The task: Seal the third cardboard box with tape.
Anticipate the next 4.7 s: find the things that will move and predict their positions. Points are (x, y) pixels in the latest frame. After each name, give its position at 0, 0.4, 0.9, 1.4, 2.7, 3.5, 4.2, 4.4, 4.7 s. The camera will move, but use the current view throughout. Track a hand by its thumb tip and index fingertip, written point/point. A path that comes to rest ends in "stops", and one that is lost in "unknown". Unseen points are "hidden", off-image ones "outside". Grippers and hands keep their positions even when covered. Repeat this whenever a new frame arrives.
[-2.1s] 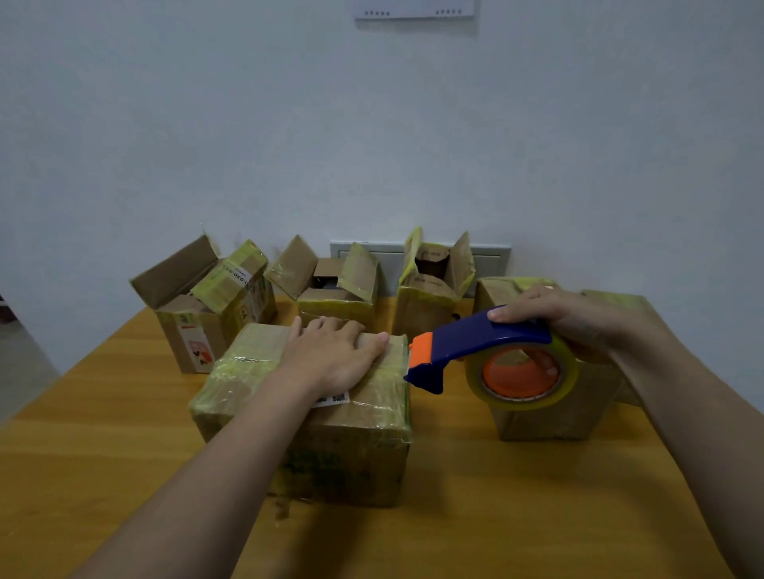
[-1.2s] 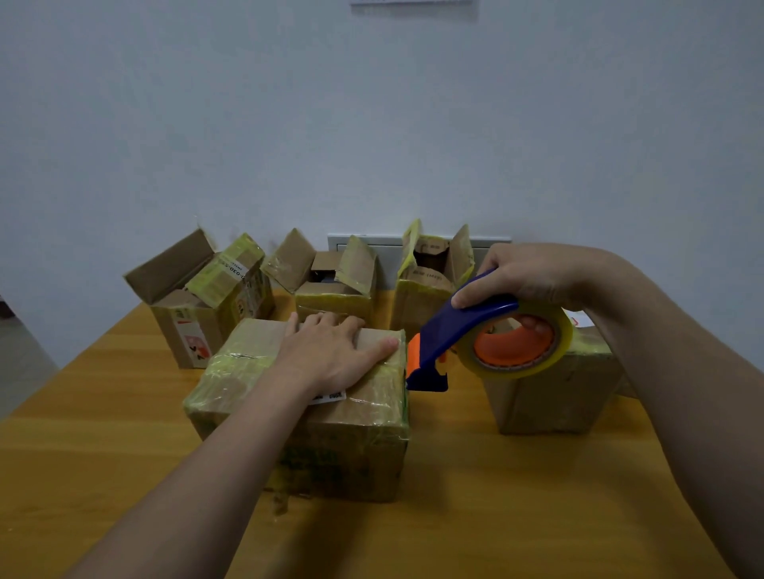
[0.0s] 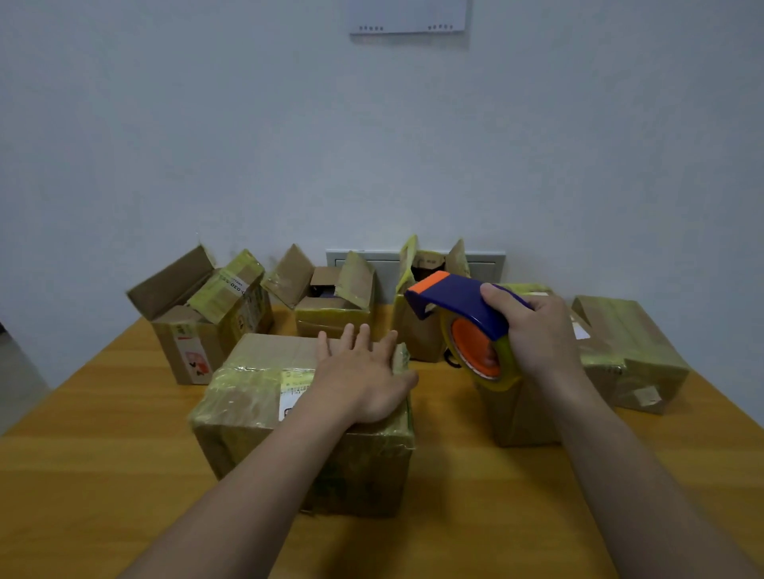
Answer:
blue and orange tape dispenser: (468, 320) (448, 309) (408, 295) (378, 315) (390, 321) (491, 385) (451, 401) (435, 401) (439, 379)
taped cardboard box with green print: (310, 420) (306, 426) (299, 425) (298, 428) (320, 421) (365, 415) (352, 406) stops
left hand: (416, 364)/(395, 322) (397, 365)/(397, 329) (400, 456)/(374, 353) (341, 453)/(334, 364) (279, 383)/(260, 347) (389, 452)/(403, 381) (343, 354)/(353, 338) (349, 338)/(364, 357) (321, 341)/(342, 343)
right hand: (485, 285)/(480, 309) (478, 276)/(461, 293) (439, 272)/(416, 283) (403, 300)/(381, 313) (423, 309)/(392, 314) (539, 375)/(501, 379) (486, 393)/(470, 420) (474, 395)/(459, 416) (482, 371)/(454, 388)

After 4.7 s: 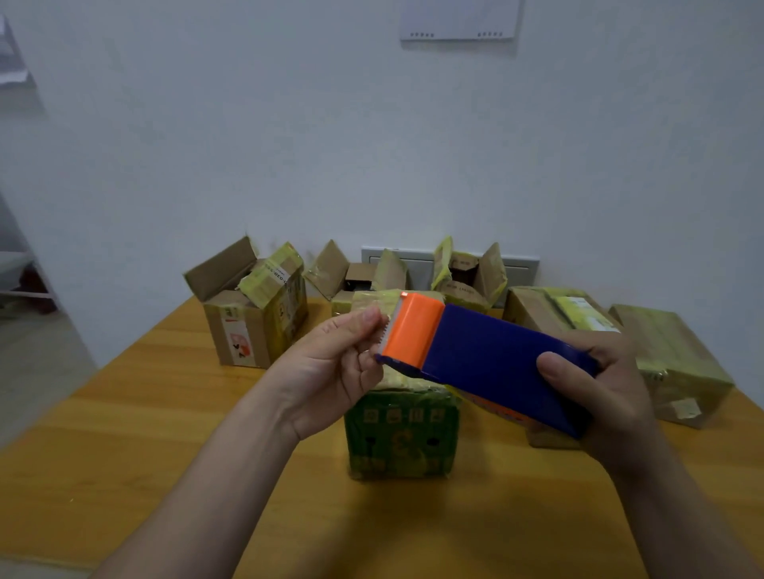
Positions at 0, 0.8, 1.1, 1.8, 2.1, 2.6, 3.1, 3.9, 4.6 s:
blue and orange tape dispenser: (492, 362) (494, 355) (488, 358) (501, 368) (472, 381) (443, 387) (435, 391) (441, 394) (511, 395)
left hand: (389, 317)/(399, 324) (407, 346)/(425, 346) (399, 353)/(412, 349) (367, 358)/(371, 358) (358, 372)/(361, 371) (354, 374)/(356, 373) (352, 381)/(348, 370) (383, 337)/(388, 315) (424, 341)/(422, 313)
right hand: (536, 355)/(506, 371) (533, 324)/(493, 330) (530, 328)/(497, 350) (515, 342)/(510, 370) (470, 364)/(473, 374) (446, 374)/(448, 377) (437, 377)/(441, 386) (445, 383)/(448, 393) (504, 379)/(514, 391)

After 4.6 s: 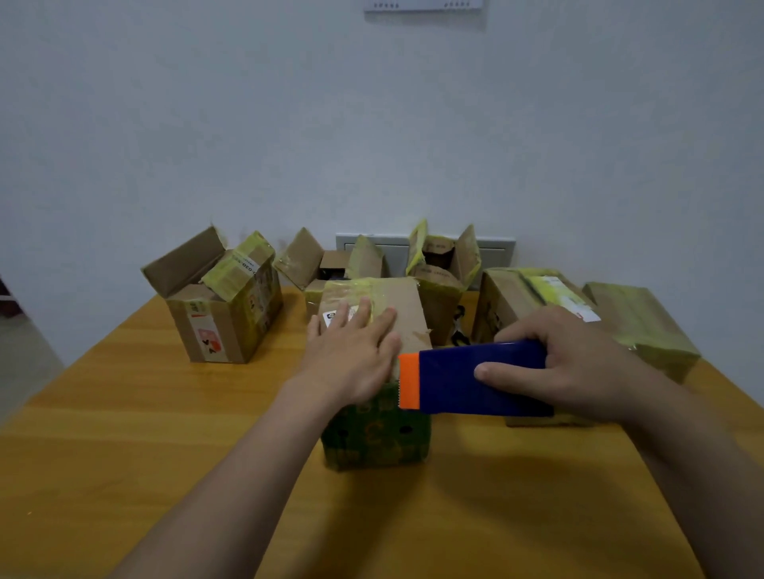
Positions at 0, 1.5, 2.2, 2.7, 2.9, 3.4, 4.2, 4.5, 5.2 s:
blue and orange tape dispenser: (477, 380) (543, 403) (502, 331) (432, 273) (422, 268) (416, 278) (411, 291) (415, 294) (416, 296)
left hand: (395, 328)/(394, 299) (429, 330)/(390, 309) (421, 344)/(398, 314) (379, 343)/(373, 338) (360, 333)/(363, 327) (329, 327)/(352, 332) (302, 313)/(322, 316) (337, 326)/(364, 355) (388, 387)/(375, 369)
right hand: (469, 364)/(482, 375) (512, 382)/(550, 384) (500, 311)/(509, 343) (455, 252)/(439, 269) (449, 243)/(427, 253) (451, 254)/(426, 259) (439, 263)/(413, 277) (441, 266)/(421, 282) (444, 269)/(424, 287)

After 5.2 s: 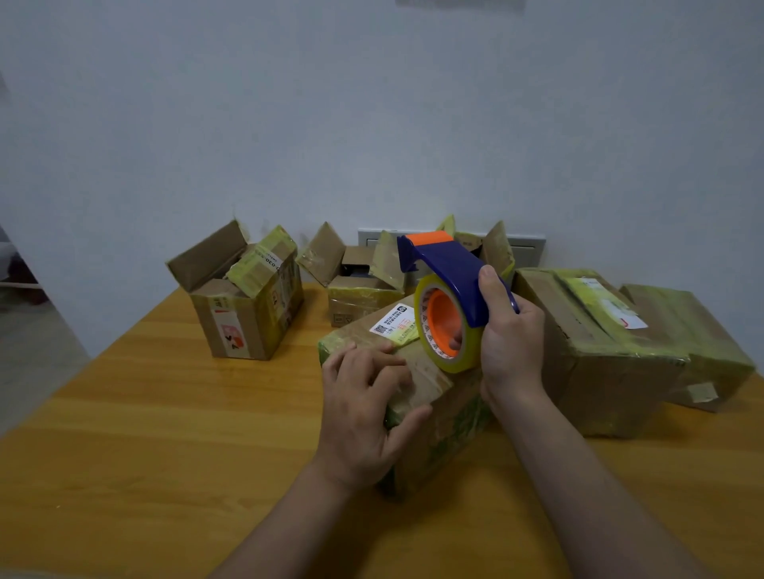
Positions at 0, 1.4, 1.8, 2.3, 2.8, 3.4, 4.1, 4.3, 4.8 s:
blue and orange tape dispenser: (454, 298) (457, 298) (457, 297) (463, 297) (519, 308) (546, 335) (523, 365) (516, 364) (516, 359)
taped cardboard box with green print: (408, 392) (401, 390) (407, 390) (415, 382) (432, 393) (400, 395) (413, 395) stops
left hand: (424, 394)/(407, 374) (406, 424)/(403, 398) (345, 323)/(350, 331) (397, 341)/(368, 304) (378, 400)/(396, 339) (520, 444)/(448, 352) (361, 398)/(390, 334) (383, 319)/(404, 347) (386, 341)/(406, 349)
right hand: (486, 270)/(462, 288) (497, 270)/(464, 285) (501, 273)/(470, 282) (509, 278)/(476, 277) (567, 265)/(531, 278) (578, 281)/(548, 305) (556, 309)/(505, 339) (563, 316)/(508, 340) (576, 314)/(515, 342)

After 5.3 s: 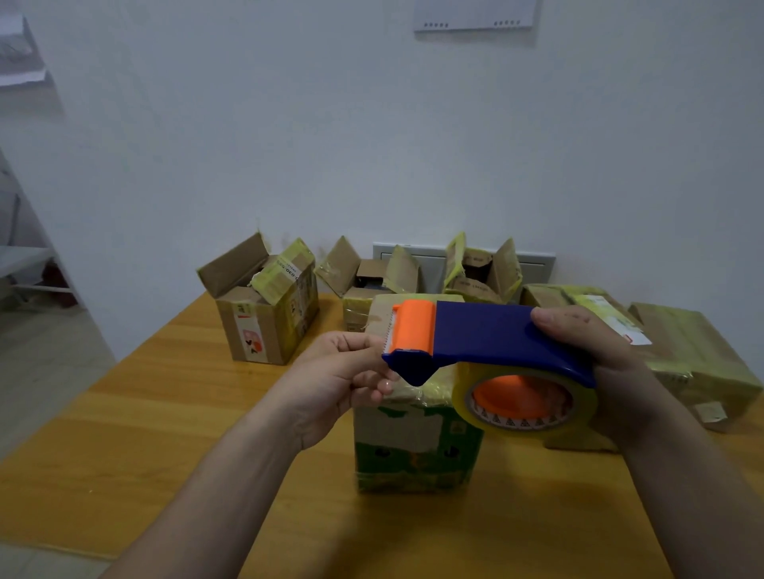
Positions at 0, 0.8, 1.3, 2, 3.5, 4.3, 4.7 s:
blue and orange tape dispenser: (504, 358) (535, 373) (553, 371) (545, 382) (531, 386) (585, 399) (617, 410)
left hand: (397, 359)/(408, 358) (374, 366)/(365, 375) (374, 380)/(365, 387) (371, 388)/(362, 395) (418, 340)/(425, 314) (453, 346)/(441, 325) (489, 360)/(439, 331)
right hand: (556, 323)/(505, 343) (542, 329)/(528, 363) (555, 328)/(548, 362) (538, 343)/(527, 365) (531, 353)/(523, 379) (580, 364)/(580, 394) (618, 374)/(619, 408)

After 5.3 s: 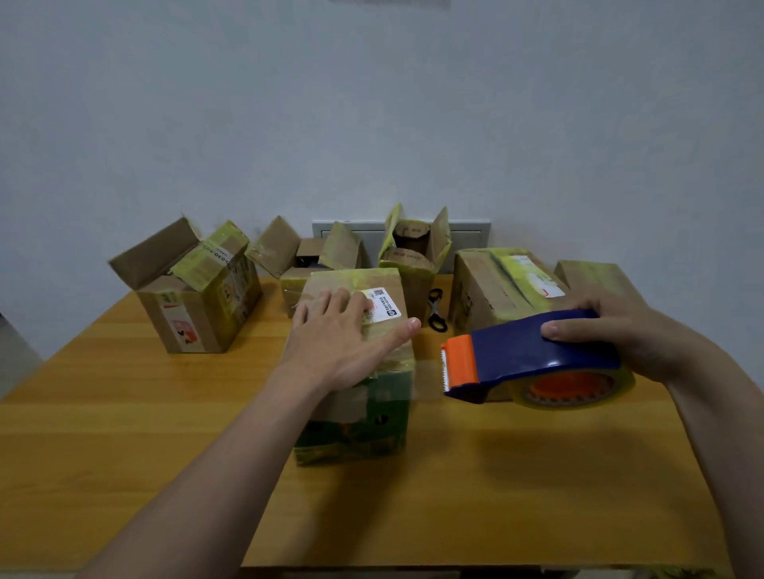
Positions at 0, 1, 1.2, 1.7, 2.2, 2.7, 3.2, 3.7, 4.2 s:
blue and orange tape dispenser: (543, 356) (506, 392) (493, 361) (444, 281) (373, 259) (371, 270) (383, 272) (371, 268) (372, 270)
taped cardboard box with green print: (351, 367) (351, 367) (349, 367) (349, 364) (343, 361) (342, 359) (346, 362) (328, 367) (333, 372)
left hand: (413, 321)/(370, 302) (415, 323)/(369, 300) (405, 347)/(371, 297) (406, 386)/(381, 307) (343, 366)/(336, 331) (278, 341)/(321, 336) (290, 349)/(317, 345) (290, 323)/(309, 337) (309, 333)/(314, 348)
right hand: (545, 321)/(530, 344) (458, 373)/(498, 375) (465, 336)/(502, 359) (461, 254)/(453, 269) (400, 243)/(377, 248) (399, 249)/(381, 252) (414, 260)/(398, 260) (406, 249)/(384, 255) (402, 251)/(376, 257)

